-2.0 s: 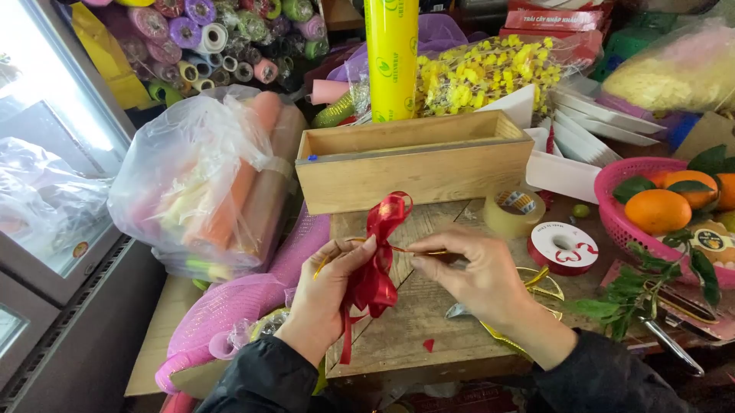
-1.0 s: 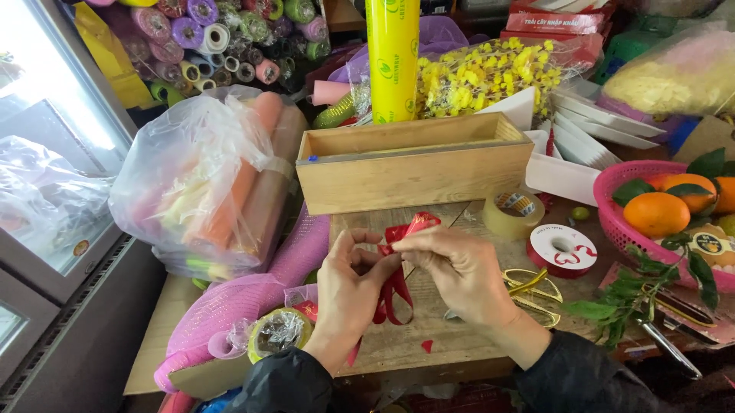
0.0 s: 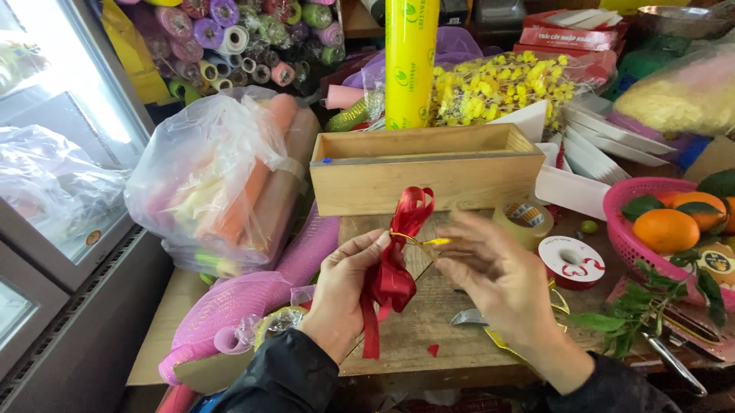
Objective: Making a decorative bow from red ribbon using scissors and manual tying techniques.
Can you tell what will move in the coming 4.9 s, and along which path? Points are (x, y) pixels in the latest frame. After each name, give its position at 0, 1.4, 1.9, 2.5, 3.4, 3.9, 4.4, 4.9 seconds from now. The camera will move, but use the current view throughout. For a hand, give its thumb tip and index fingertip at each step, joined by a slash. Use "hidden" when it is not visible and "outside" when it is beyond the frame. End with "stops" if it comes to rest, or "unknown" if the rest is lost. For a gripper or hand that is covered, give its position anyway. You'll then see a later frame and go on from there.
red ribbon bow: (396, 250) (428, 271) (464, 237) (436, 262) (446, 261) (443, 274) (428, 286) (374, 276)
gold twist tie: (416, 240) (454, 251) (446, 249) (437, 245) (461, 249) (446, 267) (407, 262) (378, 259)
left hand: (386, 239)/(390, 234) (424, 253)/(421, 249) (456, 271)/(462, 272) (436, 256)/(428, 250) (446, 264)/(449, 264) (440, 273)/(439, 264) (433, 287)/(425, 265) (366, 263)/(366, 261)
right hand: (442, 270)/(453, 214) (438, 264)/(440, 269) (465, 267)/(476, 266) (453, 264)/(457, 234) (461, 256)/(462, 274) (483, 232)/(493, 225) (440, 279)/(439, 272) (453, 246)/(457, 248)

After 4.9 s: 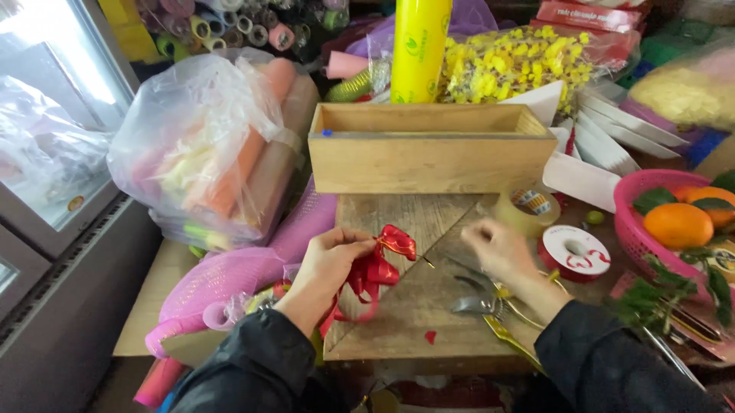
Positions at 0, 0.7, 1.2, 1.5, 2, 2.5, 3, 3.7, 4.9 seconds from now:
red ribbon bow: (378, 258) (382, 239) (429, 237) (415, 237) (414, 230) (455, 263) (428, 229) (450, 248) (450, 251)
gold twist tie: (382, 241) (384, 224) (433, 228) (440, 216) (433, 228) (456, 254) (429, 217) (454, 242) (449, 254)
left hand: (371, 244)/(370, 242) (386, 235)/(376, 227) (425, 240)/(415, 233) (411, 233)/(405, 234) (409, 231)/(400, 228) (450, 256)/(451, 254) (412, 234)/(421, 218) (446, 254)/(438, 241) (435, 249)/(394, 197)
right hand: (461, 232)/(464, 234) (397, 235)/(391, 233) (450, 224)/(445, 226) (460, 234)/(459, 236) (454, 240)/(450, 224) (449, 239)/(470, 243) (420, 294)/(428, 226) (459, 242)/(465, 244) (459, 252)/(449, 230)

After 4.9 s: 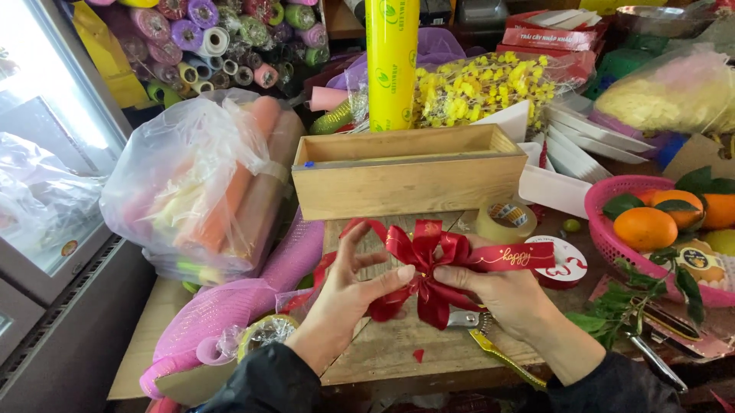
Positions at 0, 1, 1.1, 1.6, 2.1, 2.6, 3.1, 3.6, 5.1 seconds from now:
red ribbon bow: (425, 271) (428, 278) (423, 283) (431, 279) (450, 266) (473, 246) (459, 222) (358, 240) (353, 260)
gold-handled scissors: (532, 296) (532, 296) (532, 296) (532, 296) (532, 296) (532, 296) (532, 296) (487, 290) (454, 278)
gold twist tie: (424, 273) (426, 284) (417, 287) hidden hidden hidden hidden hidden hidden
left hand: (406, 270)/(372, 222) (421, 293)/(406, 286) (415, 296)/(395, 284) (419, 285)/(413, 272) (405, 273)/(415, 286) (382, 310)/(380, 309) (445, 191)/(459, 175) (344, 293)/(354, 278) (355, 263)/(346, 215)
right hand: (433, 271)/(423, 250) (440, 275)/(443, 263) (453, 266)/(446, 248) (432, 284)/(428, 273) (467, 266)/(452, 252) (478, 239)/(481, 235) (467, 199)/(442, 207) (502, 304)/(501, 302) (449, 291)/(466, 291)

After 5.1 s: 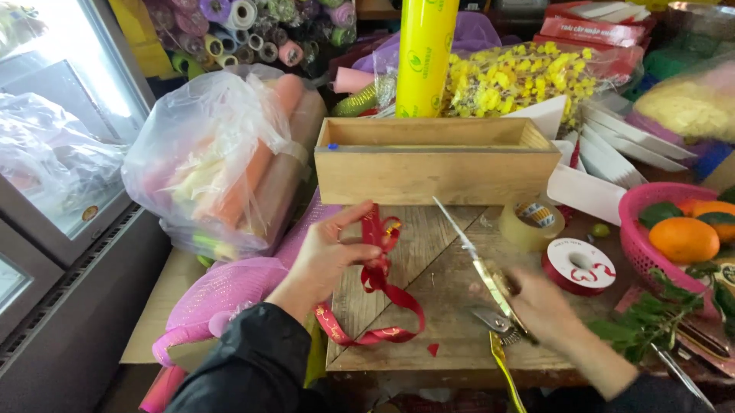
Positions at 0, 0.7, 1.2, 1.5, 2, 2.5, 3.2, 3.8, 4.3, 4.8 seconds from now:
red ribbon bow: (377, 250) (395, 261) (450, 236) (462, 229) (462, 233) (454, 232) (403, 264) (410, 272) (392, 257) (358, 256)
gold-handled scissors: (489, 279) (575, 306) (575, 306) (575, 306) (575, 306) (575, 306) (575, 306) (575, 306) (575, 306) (531, 296)
left hand: (379, 254)/(371, 203) (412, 266)/(406, 200) (415, 277)/(410, 251) (425, 277)/(423, 271) (432, 290)/(431, 283) (439, 276)/(437, 271) (399, 247)/(388, 242) (399, 250)/(389, 239) (383, 243)/(383, 234) (347, 237)/(351, 232)
right hand: (472, 290)/(488, 291) (392, 273)/(415, 251) (462, 236)/(458, 228) (479, 227)/(476, 226) (477, 228)/(474, 224) (489, 196)/(463, 216) (410, 269)/(420, 234) (418, 275)/(421, 229) (453, 261)/(453, 243) (554, 314)/(548, 291)

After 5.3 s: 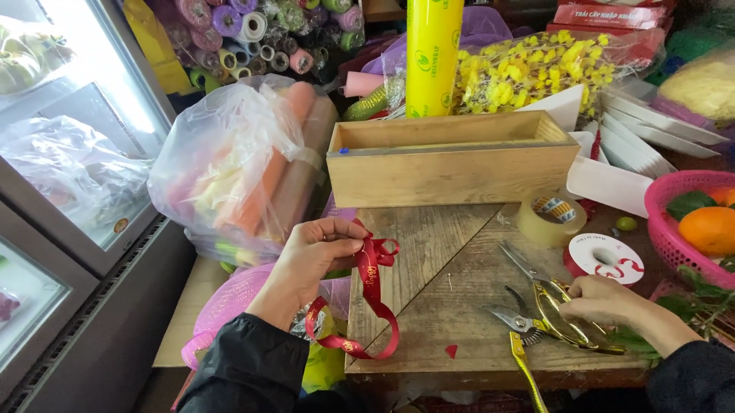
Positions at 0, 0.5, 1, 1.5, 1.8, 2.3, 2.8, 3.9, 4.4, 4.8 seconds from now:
gold-handled scissors: (551, 298) (548, 263) (461, 332) (459, 328) (457, 324) (451, 326) (447, 326) (445, 325) (440, 328) (439, 327)
right hand: (566, 314)/(580, 308) (529, 283)/(543, 279) (473, 351)/(457, 340) (457, 360)/(446, 330) (455, 354)/(444, 324) (445, 356)/(451, 334) (441, 356)/(438, 333) (445, 348)/(454, 338) (445, 342)/(455, 340) (440, 342)/(463, 340)

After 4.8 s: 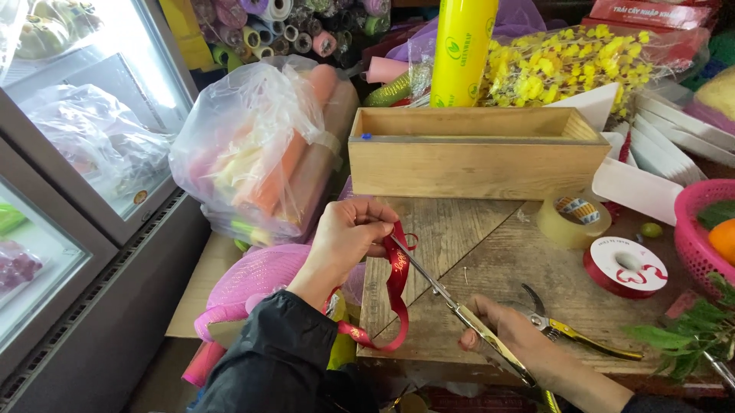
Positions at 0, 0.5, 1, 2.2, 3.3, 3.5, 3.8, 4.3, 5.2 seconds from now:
red ribbon bow: (399, 248) (380, 226) (375, 229) (374, 230) (376, 229) (375, 229) (376, 231) (378, 230) (388, 237)
gold-handled scissors: (469, 318) (424, 335) (412, 314) (418, 312) (422, 309) (422, 309) (422, 309) (421, 309) (548, 279)
left hand: (390, 228)/(396, 222) (367, 209)/(369, 201) (362, 211)/(366, 202) (360, 213)/(365, 203) (362, 212)/(367, 203) (364, 212)/(369, 204) (365, 213)/(369, 203) (366, 212)/(369, 203) (377, 214)/(377, 204)
right hand: (455, 335)/(478, 335) (460, 350)/(421, 348) (434, 309)/(386, 335) (431, 313)/(403, 335) (422, 307)/(424, 342) (422, 309)/(429, 345) (418, 314)/(421, 339) (418, 315)/(426, 343) (525, 291)/(570, 301)

